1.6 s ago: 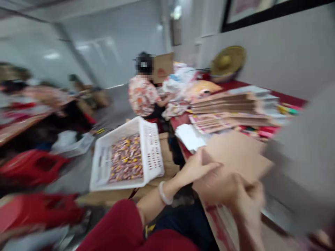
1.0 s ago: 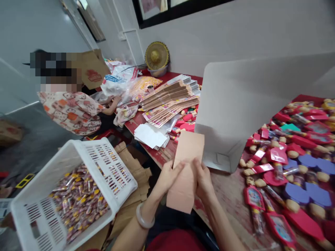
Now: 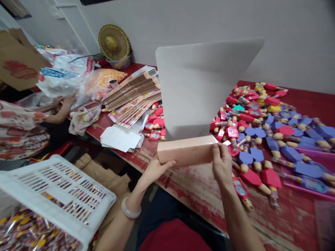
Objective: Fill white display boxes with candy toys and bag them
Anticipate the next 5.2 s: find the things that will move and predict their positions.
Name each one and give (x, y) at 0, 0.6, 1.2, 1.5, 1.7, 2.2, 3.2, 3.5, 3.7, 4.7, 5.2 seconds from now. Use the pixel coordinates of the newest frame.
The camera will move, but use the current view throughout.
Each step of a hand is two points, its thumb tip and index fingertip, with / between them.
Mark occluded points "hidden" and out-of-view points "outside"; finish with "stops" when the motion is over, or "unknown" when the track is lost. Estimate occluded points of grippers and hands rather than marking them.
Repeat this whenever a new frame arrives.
brown cardboard insert: (187, 151) (188, 147) (190, 149) (189, 152) (183, 151) (174, 149) (184, 148) (183, 146) (195, 151) (189, 144) (186, 144)
red popsicle-shaped candy toy: hidden hidden hidden hidden hidden hidden (239, 138) (232, 137) (227, 136) (198, 129) (249, 144)
left hand: (174, 160)/(170, 152) (170, 143)/(165, 143) (187, 144)/(187, 144) (192, 154)/(188, 149) unknown
right hand: (215, 145)/(211, 147) (207, 141)/(209, 143) (202, 138)/(201, 136) (202, 137)/(201, 135) unknown

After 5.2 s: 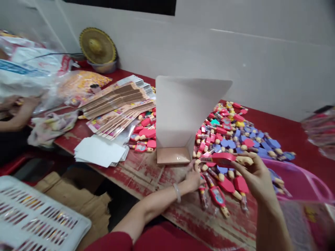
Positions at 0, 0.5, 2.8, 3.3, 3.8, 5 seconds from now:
brown cardboard insert: (173, 155) (173, 155) hidden hidden (168, 157) (166, 157)
red popsicle-shaped candy toy: (224, 158) (171, 147) hidden hidden (167, 144) (170, 143)
red popsicle-shaped candy toy: (202, 183) (189, 178) hidden hidden (158, 145) (164, 143)
left hand: (206, 182)/(197, 165) (193, 188)/(186, 175) unknown
right hand: (232, 160)/(237, 155) (175, 148)/(171, 145) unknown

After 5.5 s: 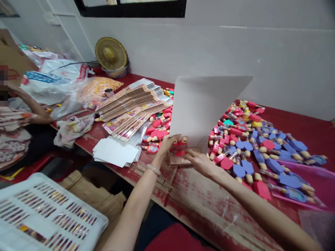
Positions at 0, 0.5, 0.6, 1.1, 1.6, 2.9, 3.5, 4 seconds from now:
red popsicle-shaped candy toy: (227, 164) (227, 164) (227, 164) (227, 164) (224, 165) (177, 157) hidden hidden
red popsicle-shaped candy toy: hidden hidden hidden hidden hidden (230, 165) (224, 152) (184, 150)
left hand: (180, 135)/(177, 139) (180, 136)/(179, 137) (180, 135)/(179, 137) (180, 133)/(177, 132) (176, 136)/(174, 138) stops
right hand: (193, 160)/(181, 158) (179, 153)/(173, 155) (180, 154)/(173, 151) (196, 155)/(196, 148) (222, 157)/(219, 154) (180, 160)/(178, 157) (219, 156)/(218, 150) (188, 155)/(185, 153)

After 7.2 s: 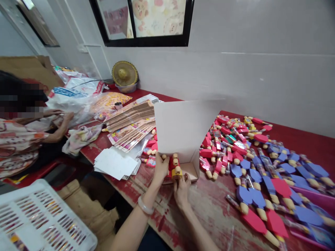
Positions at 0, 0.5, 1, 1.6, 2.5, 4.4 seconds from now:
white display box: (181, 134) (179, 132) (179, 134) (184, 133) (187, 134) (189, 134)
yellow popsicle-shaped candy toy: (177, 174) (178, 172) (178, 172) (179, 179) hidden (188, 163)
left hand: (167, 157)/(164, 152) (167, 156)/(163, 153) (168, 155)/(163, 153) (174, 156)/(166, 152) (180, 160)/(169, 149) (182, 158)/(172, 153)
right hand: (178, 181)/(175, 175) (216, 176)/(216, 170) (234, 179)/(234, 176) (192, 178)/(191, 168) unknown

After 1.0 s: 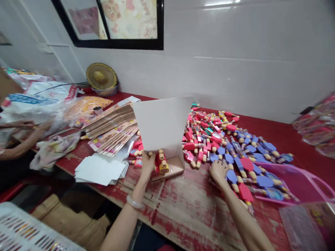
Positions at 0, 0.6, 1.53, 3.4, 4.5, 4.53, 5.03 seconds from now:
brown cardboard insert: (174, 167) (174, 167) (174, 167) (174, 167) (174, 167) (174, 167) (162, 174)
white display box: (162, 131) (166, 130) (168, 130) (169, 130) (174, 128) (174, 128) (166, 133)
yellow popsicle-shaped candy toy: (164, 168) (165, 172) hidden (171, 156) stops
left hand: (154, 153)/(149, 152) (159, 152)/(151, 150) (164, 154)/(154, 146) (165, 152)/(156, 149) (166, 153)/(156, 149) (165, 153)/(156, 149) (159, 153)/(156, 152)
right hand: (212, 164)/(212, 162) (177, 169)/(175, 161) unknown

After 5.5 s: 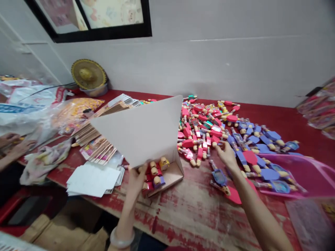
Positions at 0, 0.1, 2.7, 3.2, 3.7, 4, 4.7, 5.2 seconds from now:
brown cardboard insert: (172, 176) (169, 175) hidden hidden hidden (149, 179) (137, 210) (137, 210)
white display box: (147, 139) (137, 140) hidden hidden hidden (123, 146) (128, 145) (127, 144)
red popsicle-shaped candy toy: (153, 167) (152, 167) hidden hidden hidden (133, 172) stops
red popsicle-shaped candy toy: (145, 172) (142, 171) hidden hidden hidden (123, 178) (121, 178) (120, 178)
red popsicle-shaped candy toy: (147, 178) (143, 179) hidden hidden hidden (125, 186) (122, 185) (120, 184)
red popsicle-shaped candy toy: (149, 186) (144, 187) hidden hidden hidden (126, 193) hidden hidden
red popsicle-shaped candy toy: (157, 173) (154, 174) hidden hidden hidden (137, 178) (135, 178) (134, 177)
yellow popsicle-shaped candy toy: (164, 164) (163, 163) hidden hidden hidden (143, 167) (143, 174) (143, 174)
purple popsicle-shaped candy toy: (160, 181) (157, 182) hidden hidden hidden (141, 186) stops
yellow popsicle-shaped candy toy: hidden hidden hidden (152, 132) (139, 142) (181, 148) (185, 151) (185, 151)
yellow popsicle-shaped candy toy: hidden hidden hidden (183, 165) (183, 165) (183, 165) (182, 165) (181, 172)
left hand: (143, 164)/(137, 164) (138, 163)/(130, 163) unknown
right hand: (215, 145)/(217, 143) (233, 146)/(235, 143) unknown

